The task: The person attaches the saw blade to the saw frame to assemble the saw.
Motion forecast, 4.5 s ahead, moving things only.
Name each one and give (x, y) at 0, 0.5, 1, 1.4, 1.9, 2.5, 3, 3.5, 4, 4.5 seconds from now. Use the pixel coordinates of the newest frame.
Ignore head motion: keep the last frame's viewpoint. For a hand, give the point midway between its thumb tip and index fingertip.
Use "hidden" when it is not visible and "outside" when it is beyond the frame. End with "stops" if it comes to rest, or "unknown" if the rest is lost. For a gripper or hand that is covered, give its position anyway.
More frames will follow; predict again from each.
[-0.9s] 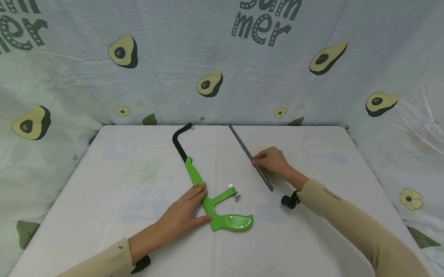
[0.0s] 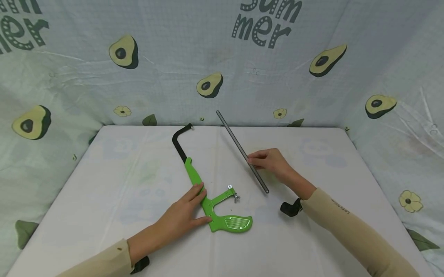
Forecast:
gray metal saw blade: (243, 152) (232, 148) (223, 150) (215, 157) stops
right hand: (245, 159) (235, 157) (226, 157) (216, 161) (213, 161) stops

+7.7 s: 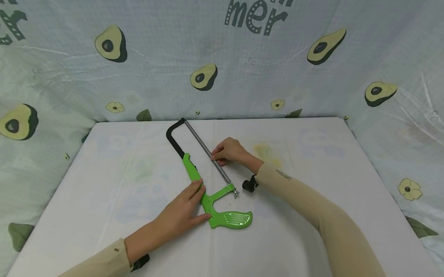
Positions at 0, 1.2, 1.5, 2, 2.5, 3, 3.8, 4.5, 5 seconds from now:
right hand: (209, 158) (211, 161) (213, 160) (214, 157) (239, 182) (239, 197) (234, 198) (236, 194) (235, 194)

